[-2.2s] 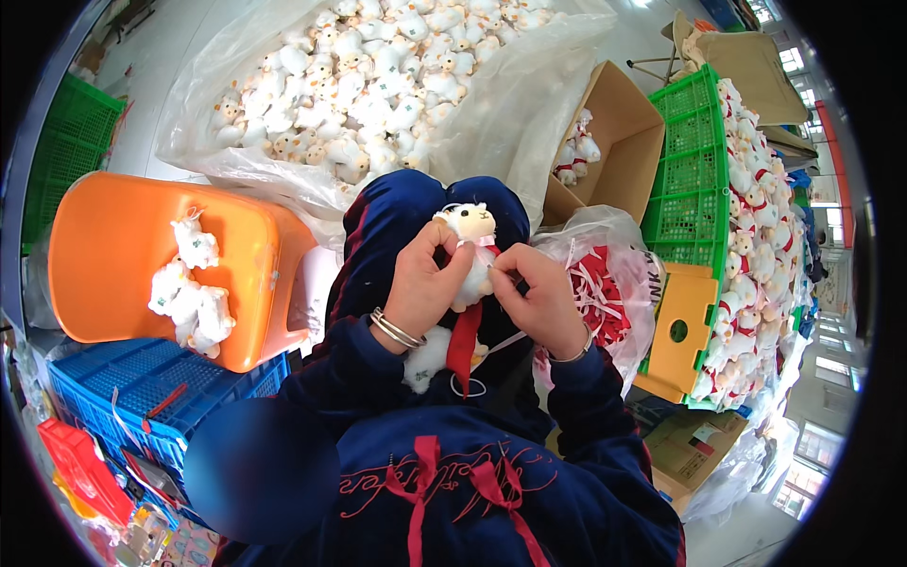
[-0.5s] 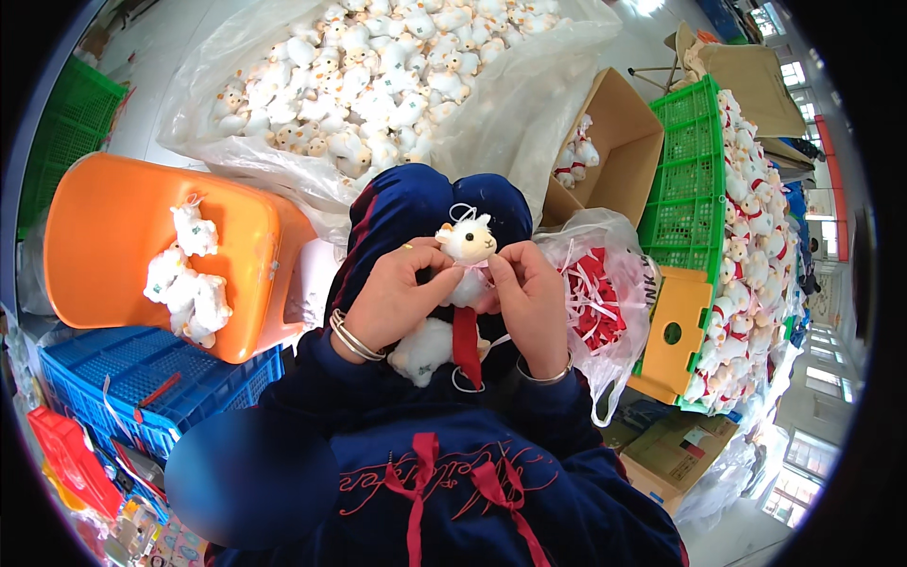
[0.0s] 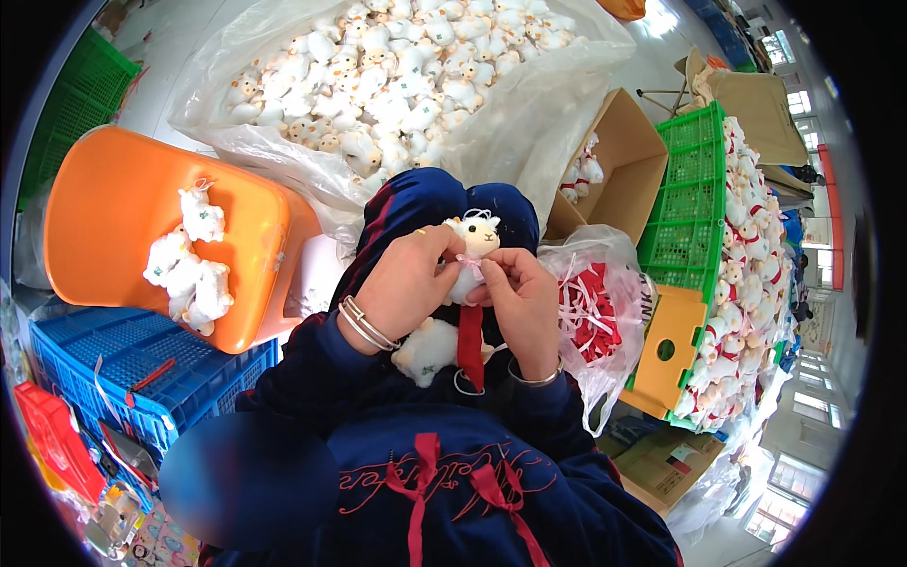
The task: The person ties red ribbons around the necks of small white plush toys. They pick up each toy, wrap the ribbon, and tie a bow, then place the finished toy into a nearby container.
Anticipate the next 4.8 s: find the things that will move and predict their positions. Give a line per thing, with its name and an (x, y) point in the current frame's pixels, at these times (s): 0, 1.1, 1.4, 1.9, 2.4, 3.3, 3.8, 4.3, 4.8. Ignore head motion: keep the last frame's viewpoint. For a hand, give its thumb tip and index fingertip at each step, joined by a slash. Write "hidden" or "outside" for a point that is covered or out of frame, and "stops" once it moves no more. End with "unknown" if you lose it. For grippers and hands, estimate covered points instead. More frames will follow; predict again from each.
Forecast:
white plush lamb toy: (472, 255) (476, 254) (470, 258) (562, 223) (603, 173) stops
white plush lamb toy: (432, 350) (432, 350) (432, 350) (432, 350) (432, 350) (432, 350) (418, 345) (472, 287) (470, 261)
red cape with pink ribbon ties: (471, 344) (471, 344) (471, 344) (471, 344) (471, 344) (495, 254) (434, 226) (466, 250) (485, 232)
red cape with pink ribbon ties: (472, 264) (479, 256) (473, 252) (565, 229) (606, 172) stops
left hand: (458, 266)/(455, 254) (462, 238)/(461, 249) (438, 240)/(446, 255) (444, 243)/(451, 249) (442, 275)/(444, 272) (470, 285)/(475, 275) (413, 226)/(413, 242) (461, 257)/(469, 247) (467, 288)/(461, 247)
right hand: (485, 263)/(482, 262) (497, 247)/(493, 254) (515, 253)/(509, 246) (559, 239)/(599, 210) (587, 294)/(583, 296) (510, 269)/(505, 259) (453, 369)/(431, 360) (481, 281)/(478, 264) (500, 240)/(494, 240)

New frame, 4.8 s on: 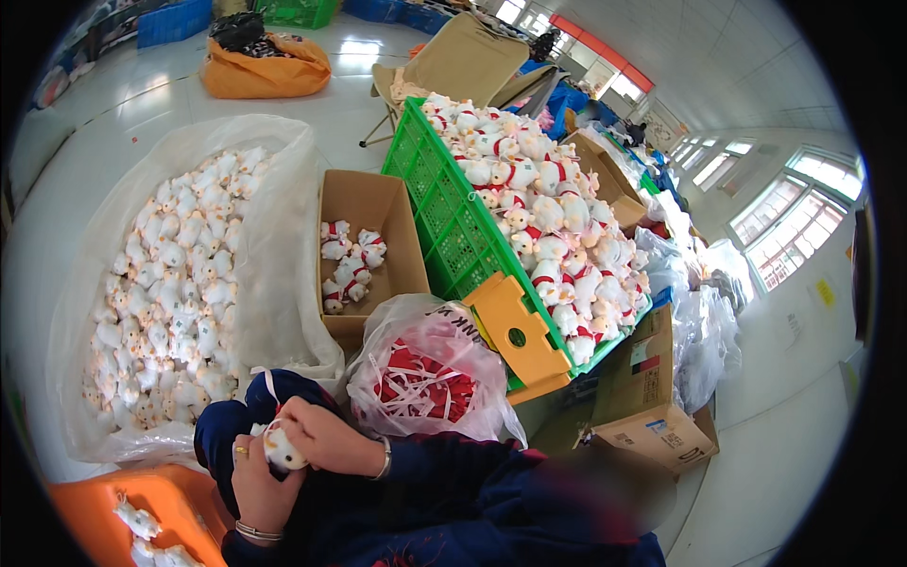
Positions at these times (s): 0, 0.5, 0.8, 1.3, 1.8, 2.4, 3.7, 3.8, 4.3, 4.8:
white plush lamb toy: (283, 445) (274, 470) (288, 476) (295, 473) (277, 452) (280, 450) (272, 433) (269, 432) stops
red cape with pink ribbon ties: (278, 415) (278, 439) (261, 457) (268, 461) (297, 428) (299, 425) (296, 425) (293, 425) (273, 422) (261, 429)
left hand: (300, 462)/(267, 442) (275, 483)/(270, 459) (299, 483)/(285, 462) (304, 485)/(291, 465) (280, 465)/(273, 440) (280, 461)/(277, 441) (265, 447)/(262, 449) (261, 446)/(259, 447) (256, 441)/(253, 438) (262, 430)/(265, 423)
right hand: (280, 421)/(282, 420) (281, 452)/(269, 451) (265, 449)/(282, 450) (268, 404)/(265, 405) (316, 422)/(317, 440) (297, 427)/(293, 426) (286, 446)/(287, 423) (283, 443)/(284, 421) (272, 432)/(271, 424) (270, 435)/(260, 432)

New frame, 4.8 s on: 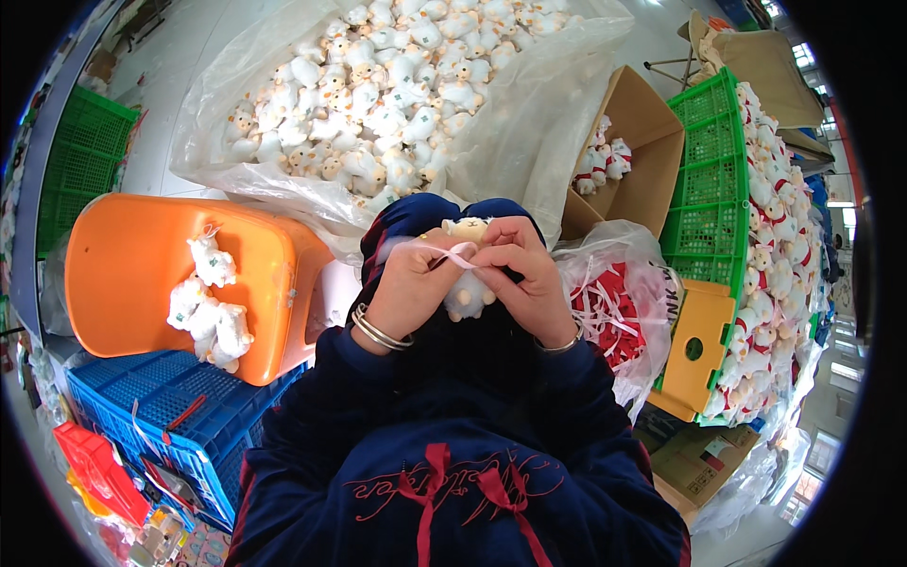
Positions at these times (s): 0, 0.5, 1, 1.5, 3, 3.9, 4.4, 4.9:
red cape with pink ribbon ties: (462, 255) (469, 254) (477, 254) (494, 256) (478, 258) stops
right hand: (476, 270)/(472, 261) (492, 237)/(488, 223) (489, 236)/(492, 237) (558, 212)/(553, 200) (493, 250)/(493, 245) (491, 268)/(498, 247) (495, 256)/(495, 250) (497, 272)/(488, 271)

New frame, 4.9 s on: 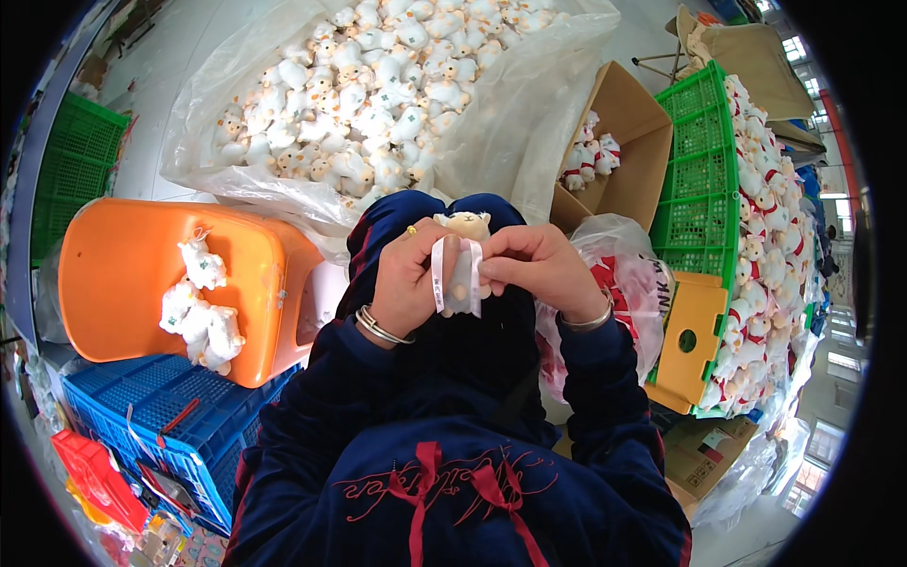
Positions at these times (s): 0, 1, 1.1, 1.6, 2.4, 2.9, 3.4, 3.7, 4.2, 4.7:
left hand: (458, 241)/(462, 246) (457, 246)/(465, 242) (457, 247)/(465, 244) (453, 245)/(456, 242) (449, 248)/(449, 241) (455, 255)/(452, 247) (453, 258)/(450, 251) stops
right hand: (483, 266)/(474, 265) (473, 233)/(464, 236) (469, 232)/(460, 235) (472, 261)/(471, 251) (484, 245)/(475, 232) (474, 251)/(462, 240) (480, 256)/(480, 251) (489, 236)/(481, 227) (478, 254)/(491, 246) (487, 255)/(490, 250)

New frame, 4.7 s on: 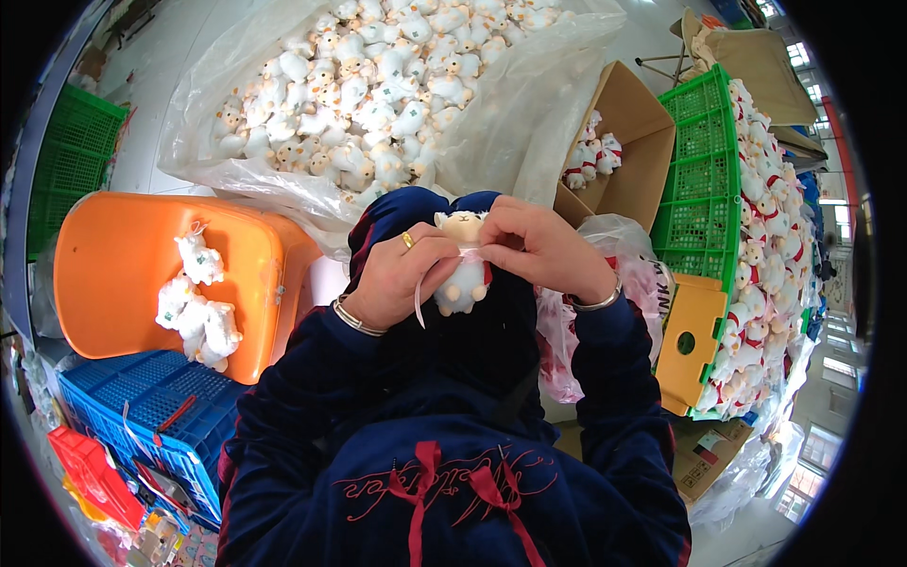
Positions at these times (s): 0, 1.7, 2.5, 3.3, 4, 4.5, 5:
red cape with pink ribbon ties: (479, 259) (478, 260) (467, 259) (469, 248) (470, 267) (450, 259) (444, 259)
left hand: (456, 262)/(456, 250) (450, 280)/(447, 270) (448, 277)/(438, 268) (463, 263)/(460, 257) (457, 289)/(452, 279) (432, 249)/(441, 301) (440, 268)/(439, 294)
right hand: (490, 254)/(494, 249) (510, 239)/(513, 246) (502, 254)/(510, 254) (484, 248)/(502, 259) (462, 261)/(465, 249) (455, 269)/(452, 257) (450, 275)/(449, 251)

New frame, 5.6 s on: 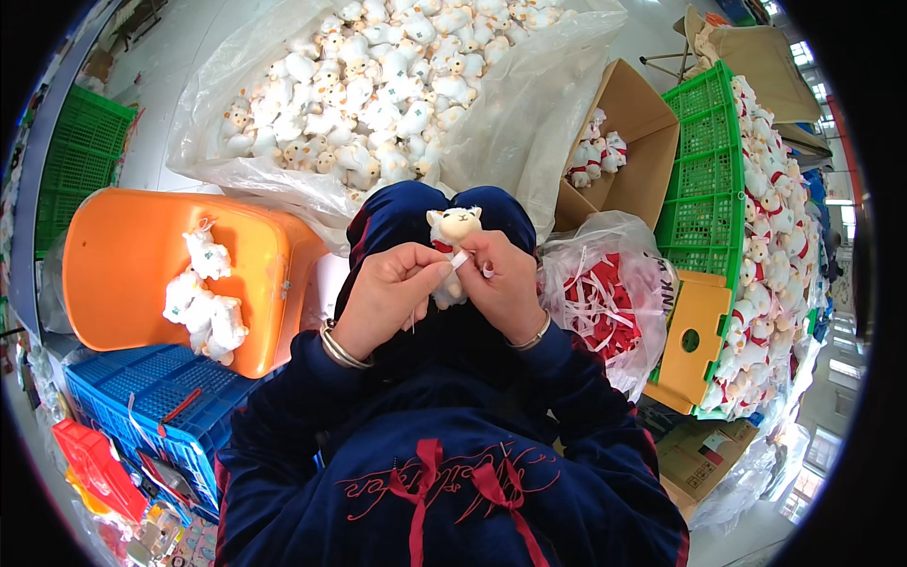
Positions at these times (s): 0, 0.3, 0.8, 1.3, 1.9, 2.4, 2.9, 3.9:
red cape with pink ribbon ties: (451, 252) (467, 252) (469, 246) (476, 248) (473, 248) (485, 254) stops
left hand: (448, 266)/(450, 272) (458, 259)/(456, 256) (468, 259)/(463, 253) (471, 255)/(472, 238) (476, 253)/(475, 243) (473, 256)/(475, 247) (473, 261)/(474, 256) (469, 263)/(473, 257)
right hand: (457, 258)/(463, 246) (470, 251)/(473, 248) (475, 245)/(481, 247) (483, 245)/(483, 244) (483, 241)/(487, 243) (503, 233)/(503, 238) (501, 245)/(508, 246) (495, 266)/(491, 270)

